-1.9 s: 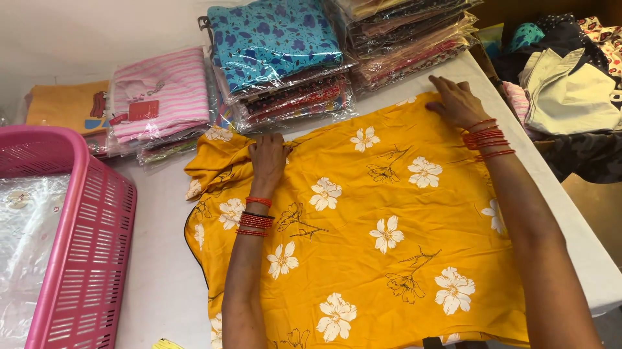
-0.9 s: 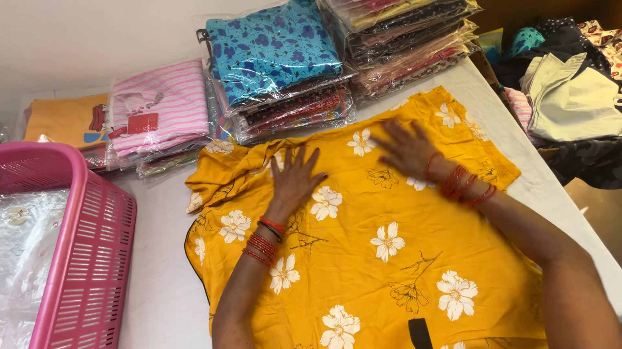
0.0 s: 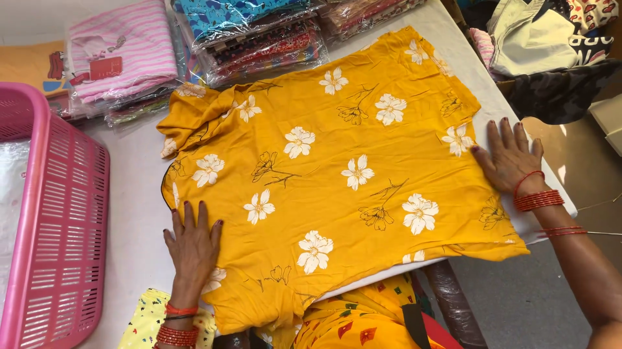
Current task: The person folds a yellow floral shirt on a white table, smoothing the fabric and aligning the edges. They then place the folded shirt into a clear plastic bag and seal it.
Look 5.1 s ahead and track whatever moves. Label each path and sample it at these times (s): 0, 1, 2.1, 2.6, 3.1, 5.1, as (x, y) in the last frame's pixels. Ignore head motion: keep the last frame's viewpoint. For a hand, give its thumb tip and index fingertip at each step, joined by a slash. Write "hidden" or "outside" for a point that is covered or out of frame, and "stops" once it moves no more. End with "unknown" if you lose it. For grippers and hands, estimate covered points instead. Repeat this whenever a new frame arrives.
yellow floral shirt: (336, 163) (335, 170) (322, 166) (331, 168) (337, 166) (341, 174)
left hand: (224, 221)/(206, 197) (463, 222)/(459, 214) (398, 164)/(403, 163) (488, 209)/(498, 182) (531, 235)/(549, 216) (245, 336)/(229, 309)
right hand: (472, 149)/(487, 121) (470, 100)/(466, 95) (468, 128)/(468, 114) (432, 114)/(436, 107) (462, 127)/(472, 123) (480, 220)/(483, 192)

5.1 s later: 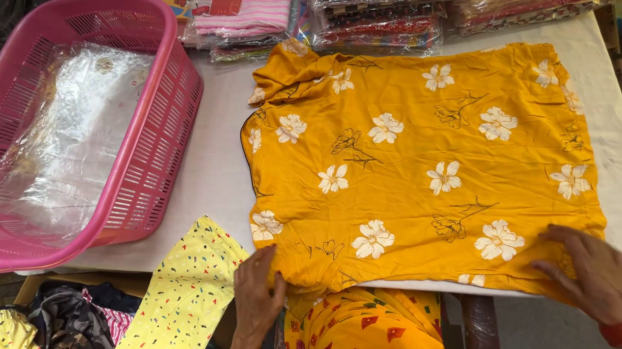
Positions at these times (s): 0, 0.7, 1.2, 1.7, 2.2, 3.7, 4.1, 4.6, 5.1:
left hand: (280, 276)/(274, 248) (257, 258)/(248, 260) (274, 246)/(265, 226) (357, 158)/(352, 130) (326, 110)/(315, 88) (311, 68)/(307, 63) (310, 70)/(306, 55) (318, 65)/(314, 53) (364, 62)/(367, 53)
right hand: (546, 258)/(561, 230) (595, 323)/(601, 313) unknown

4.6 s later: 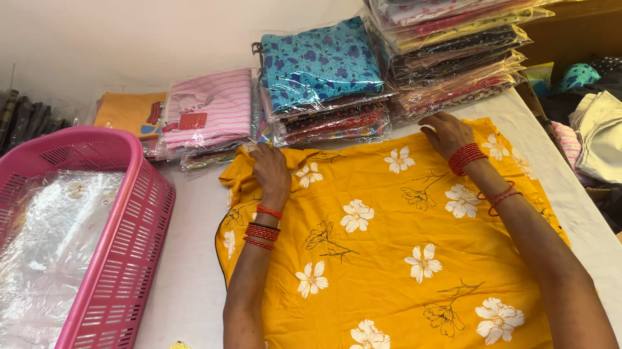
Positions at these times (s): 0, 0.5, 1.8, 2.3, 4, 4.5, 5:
yellow floral shirt: (391, 244) (394, 241) (383, 249) (383, 245) (381, 255) (380, 230) (376, 227)
left hand: (279, 158)/(273, 149) (322, 148)/(323, 140) (295, 332)/(291, 297) outside outside/(170, 336) (239, 238)/(226, 245) (250, 302)/(235, 308)
right hand: (424, 127)/(423, 123) (389, 137)/(393, 133) (543, 310)/(551, 270) outside (597, 280)/(587, 270) (525, 212)/(533, 197) (529, 244)/(545, 196)

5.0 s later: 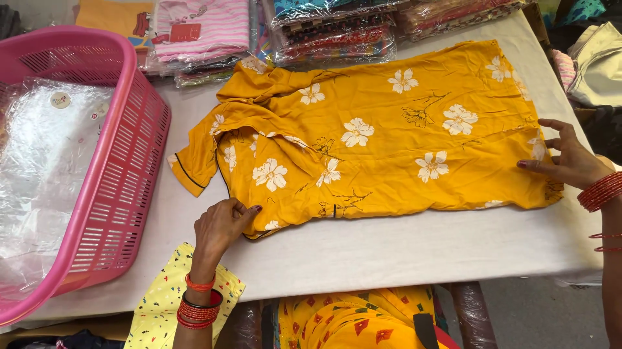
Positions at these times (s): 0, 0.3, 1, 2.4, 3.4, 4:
left hand: (259, 209)/(242, 216) (248, 214)/(240, 218) (240, 241)/(233, 231) (301, 198)/(298, 189) (273, 178)/(282, 182) (261, 177)/(266, 185)
right hand: (525, 167)/(547, 123) (538, 182)/(555, 138) (543, 195)/(566, 160) (182, 129)/(178, 125) (481, 120)/(491, 133) (477, 160)/(476, 131)

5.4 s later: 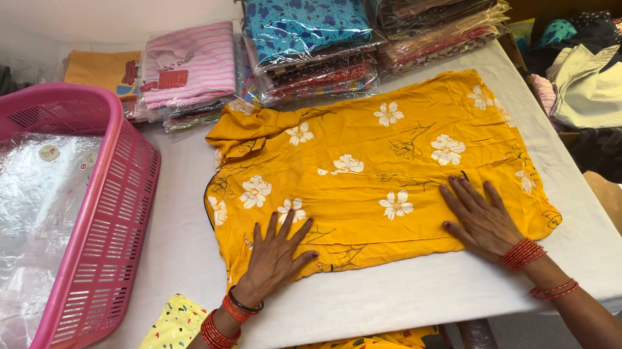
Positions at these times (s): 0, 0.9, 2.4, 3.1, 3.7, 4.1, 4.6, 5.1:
yellow floral shirt: (375, 184) (373, 186) (376, 186) (373, 187) (370, 193) (367, 196) (364, 201) (371, 196)
left hand: (318, 254)/(313, 215) (261, 126)/(233, 117) (237, 123)/(236, 120) (239, 157)/(237, 152) (229, 185)/(232, 179) (221, 178)/(222, 169) (229, 178)/(223, 164) (239, 175)/(224, 169)
right hand: (445, 224)/(444, 184) (447, 94)/(439, 73) (460, 83)/(460, 79) (483, 121)/(477, 115) (504, 160)/(479, 147) (453, 158)/(445, 138) (253, 134)/(243, 120) (208, 103)/(206, 93)

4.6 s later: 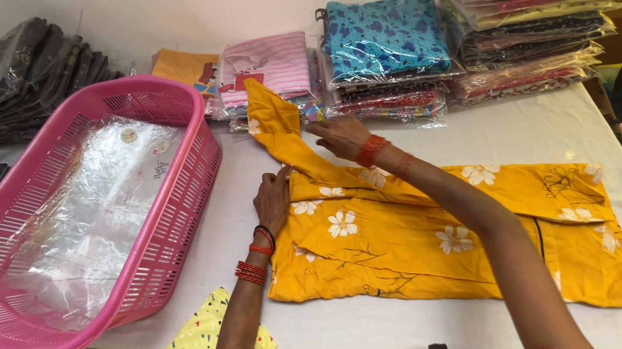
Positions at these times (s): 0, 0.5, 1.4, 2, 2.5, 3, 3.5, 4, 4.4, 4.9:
yellow floral shirt: (423, 233) (432, 230) (433, 224) (439, 227) stops
left hand: (286, 183)/(283, 168) (297, 182)/(283, 173) (289, 183)/(291, 170) (291, 180)/(292, 170) (311, 189)/(307, 181) (303, 184)/(304, 181) (301, 184)/(301, 181) (300, 182)/(301, 178) stops
right hand: (320, 144)/(312, 128) (279, 106)/(280, 96) (457, 269)/(461, 268) (523, 232)/(518, 227) (485, 246)/(479, 238) (540, 282)/(531, 280) (473, 285)/(464, 276) (465, 348)/(454, 324) outside/(453, 324) outside/(482, 336)

